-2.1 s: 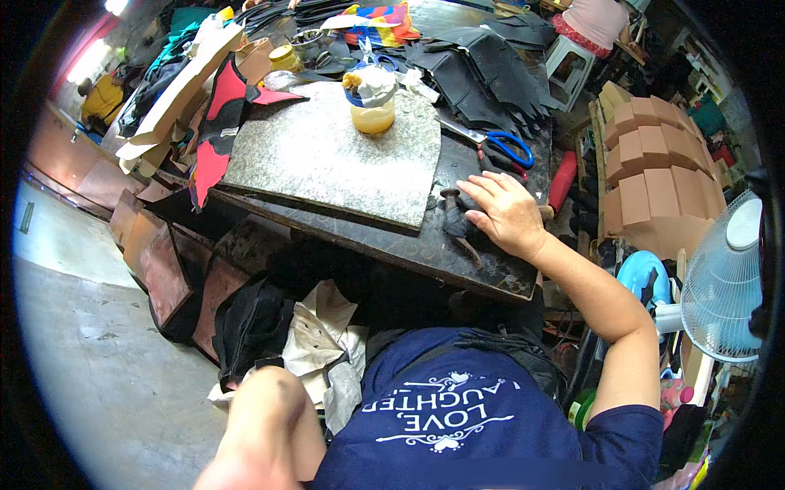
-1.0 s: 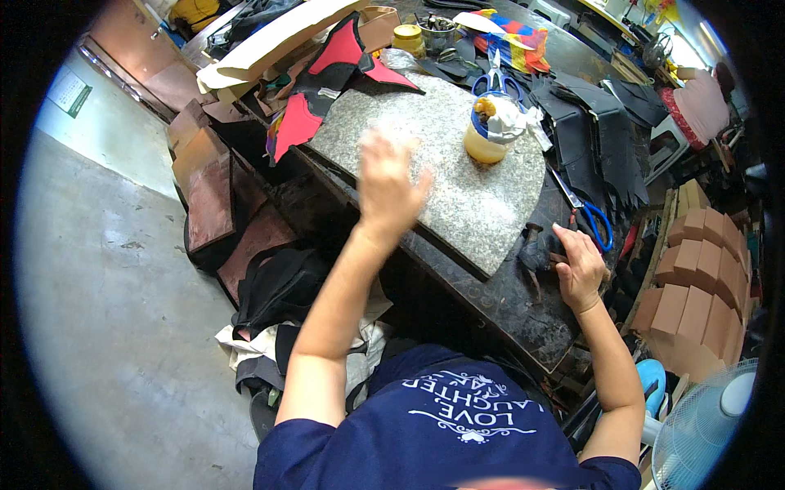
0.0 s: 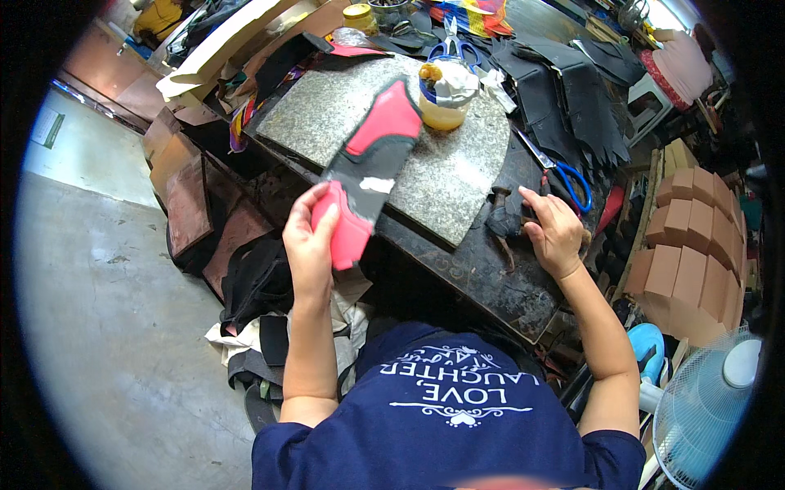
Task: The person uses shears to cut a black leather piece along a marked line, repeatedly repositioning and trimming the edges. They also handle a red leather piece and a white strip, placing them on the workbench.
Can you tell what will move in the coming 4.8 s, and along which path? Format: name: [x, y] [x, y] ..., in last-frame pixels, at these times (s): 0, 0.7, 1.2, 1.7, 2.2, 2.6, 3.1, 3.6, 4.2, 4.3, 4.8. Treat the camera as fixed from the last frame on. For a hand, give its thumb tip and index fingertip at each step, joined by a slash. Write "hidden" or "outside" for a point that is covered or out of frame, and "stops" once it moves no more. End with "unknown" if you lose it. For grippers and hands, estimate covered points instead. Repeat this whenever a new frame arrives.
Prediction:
red and black leather shoe upper: [370, 171] [431, 241] [475, 239] [438, 257] [424, 247] [423, 262] [419, 271] [433, 278] [440, 286] stops
shears with blue and black handles: [554, 171] [554, 171] [554, 171] [550, 170] [534, 264] [525, 289] [532, 290] [527, 264] [519, 267] stops
left hand: [333, 204]/[325, 183] [387, 293]/[386, 280] [463, 294]/[449, 221] [426, 255]/[423, 224] [427, 223]/[427, 199] [429, 231]/[432, 206] [429, 243]/[438, 216] [443, 255]/[446, 221] [447, 264]/[448, 224] stops
right hand: [525, 223]/[525, 188] [482, 223]/[493, 198] [473, 264]/[473, 219] [573, 205]/[570, 174] [533, 294]/[536, 265] [526, 323]/[528, 295] [537, 327]/[528, 294] [527, 292]/[527, 266] [515, 299]/[515, 269] [515, 300]/[514, 271] [514, 288]/[513, 269]

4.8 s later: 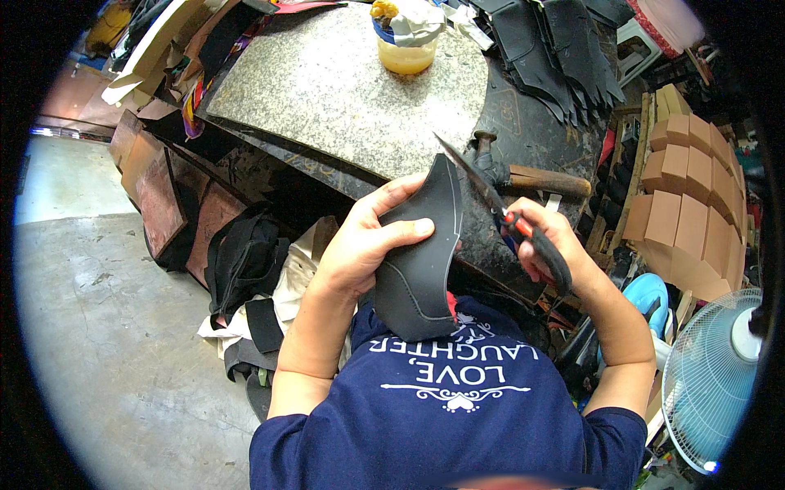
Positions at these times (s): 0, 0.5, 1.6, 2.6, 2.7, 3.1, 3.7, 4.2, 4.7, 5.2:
red and black leather shoe upper: [421, 257] [346, 363] [524, 224] [525, 234] [525, 234] [525, 236] [525, 239] [523, 242] [524, 245] [520, 247]
shears with blue and black handles: [509, 219] [536, 110] [545, 116] stops
left hand: [428, 229]/[429, 180] [220, 196]/[234, 157] [433, 206]/[439, 176] [434, 212]/[438, 195] [434, 212]/[438, 195] [431, 209]/[432, 202] [442, 212]/[447, 198] [456, 214]/[454, 207] [460, 219]/[464, 209] [468, 225]/[467, 216]
right hand: [509, 248]/[506, 225] [548, 133]/[560, 116] [572, 199]/[564, 194] [571, 209]/[564, 203] [571, 210]/[564, 204] [570, 217]/[563, 208] [570, 220]/[566, 212] [565, 220]/[560, 212] [562, 223]/[557, 214] [553, 228]/[551, 218]

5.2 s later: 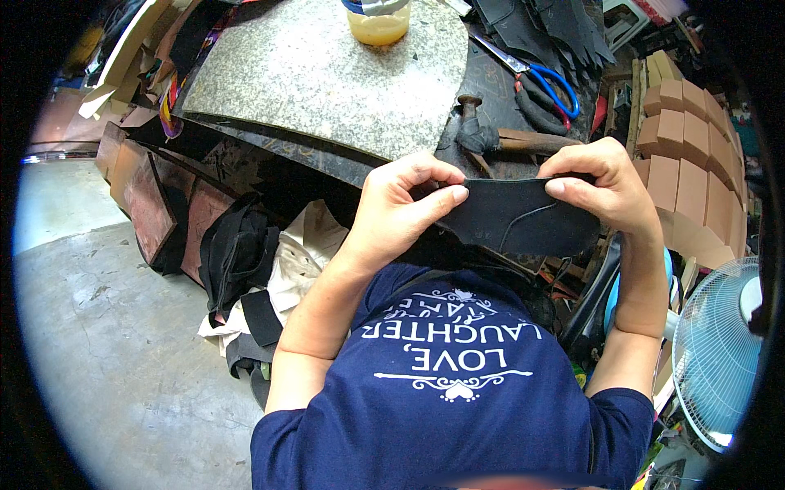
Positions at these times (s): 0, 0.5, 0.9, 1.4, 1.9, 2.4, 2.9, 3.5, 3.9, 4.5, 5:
red and black leather shoe upper: [515, 214] [493, 228] [486, 227] [487, 229] [453, 204] [475, 234] [445, 204] [450, 211] [427, 172] [371, 89] [382, 110]
shears with blue and black handles: [531, 77] [531, 77] [531, 77] [531, 77] [531, 77] [531, 77] [531, 77] [531, 77] [531, 77] [542, 87] [570, 82]
left hand: [458, 195]/[456, 185] [441, 197]/[440, 188] [439, 178]/[442, 177] [423, 154]/[439, 171] [358, 144]/[365, 138] [443, 226]/[438, 179] [407, 204]/[407, 185] [433, 184]/[426, 167] [407, 167]/[389, 146] [290, 163]/[303, 135] [344, 155]/[349, 155]
right hand: [550, 192]/[547, 181] [501, 212]/[515, 201] [478, 190]/[485, 174] [467, 188]/[483, 186] [485, 193]/[484, 167] [488, 220]/[482, 200] [476, 155]/[485, 176] [459, 141]/[451, 152] [463, 185]/[439, 156] [548, 82]/[544, 65] [571, 116]/[567, 100]

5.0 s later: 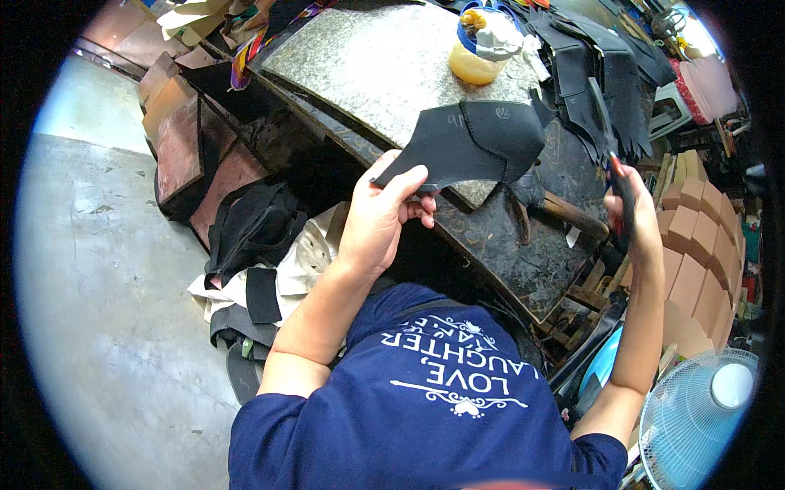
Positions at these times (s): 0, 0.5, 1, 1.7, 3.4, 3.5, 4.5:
red and black leather shoe upper: [466, 141] [470, 128] [468, 128] [469, 128] [423, 205] [424, 207] [431, 229]
shears with blue and black handles: [613, 165] [516, 263] [513, 261] [525, 267] [585, 161] stops
left hand: [421, 166]/[423, 168] [422, 162]/[425, 156] [421, 157]/[431, 153] [417, 159]/[418, 149] [406, 188]/[404, 169] [409, 188]/[406, 170] [431, 188]/[429, 185]
right hand: [606, 194]/[604, 179] [513, 301]/[510, 266] [503, 298]/[510, 263] [523, 301]/[528, 262] [432, 184]/[417, 188] [434, 187]/[419, 190] [439, 207]/[427, 207]

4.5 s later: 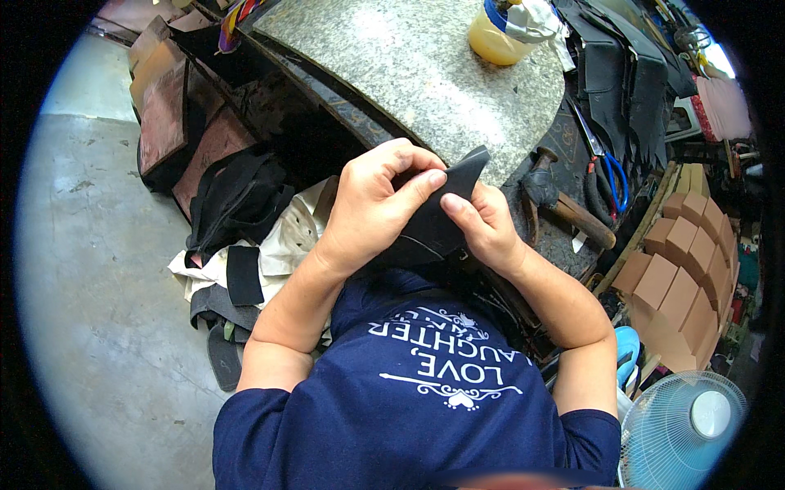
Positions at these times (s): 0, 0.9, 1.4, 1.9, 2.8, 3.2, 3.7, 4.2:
red and black leather shoe upper: [432, 223] [431, 232] [422, 237] [474, 197] [502, 245] [505, 257] [494, 257] [493, 262]
left hand: [437, 177]/[434, 174] [456, 168]/[458, 158] [469, 154]/[464, 147] [462, 182]/[477, 174] [510, 213]/[521, 197] [519, 216]/[528, 194] [500, 213]/[504, 214] [510, 218]/[506, 205]
right hand: [443, 198]/[429, 196] [436, 204]/[429, 201] [437, 203]/[425, 201] [493, 197]/[490, 178] [534, 218]/[535, 208] [541, 208]/[542, 200] [536, 213]/[525, 198] [527, 215]/[521, 201]

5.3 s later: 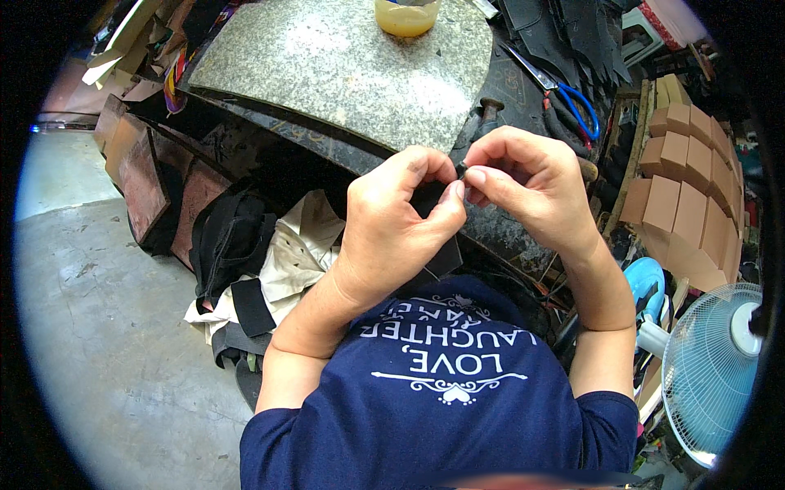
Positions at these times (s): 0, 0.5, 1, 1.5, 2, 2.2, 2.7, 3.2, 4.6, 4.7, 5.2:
red and black leather shoe upper: [444, 255] [427, 247] [303, 187] [251, 213] [260, 207] [257, 218] [272, 213] [285, 209] [416, 224] [415, 224] [445, 197]
shears with blue and black handles: [559, 94] [559, 94] [553, 94] [572, 99] [523, 202] [522, 200] [526, 201] [528, 208] [552, 94] stops
left hand: [454, 186]/[449, 172] [453, 190]/[453, 183] [402, 195]/[410, 181] [361, 186]/[366, 163] [380, 185]/[387, 175] [381, 186]/[387, 176] [387, 181]/[397, 174] [397, 179]/[399, 173] [410, 155]/[409, 160] [413, 149]/[412, 161] [402, 164]/[405, 136]
right hand: [471, 173]/[468, 169] [477, 168]/[468, 171] [560, 110]/[556, 89] [595, 132]/[589, 105] [537, 263]/[540, 178] [537, 252]/[545, 178] [537, 253]/[551, 184] [534, 261]/[545, 194] [563, 110]/[571, 87] [552, 112]/[559, 90] [470, 165]/[450, 151]

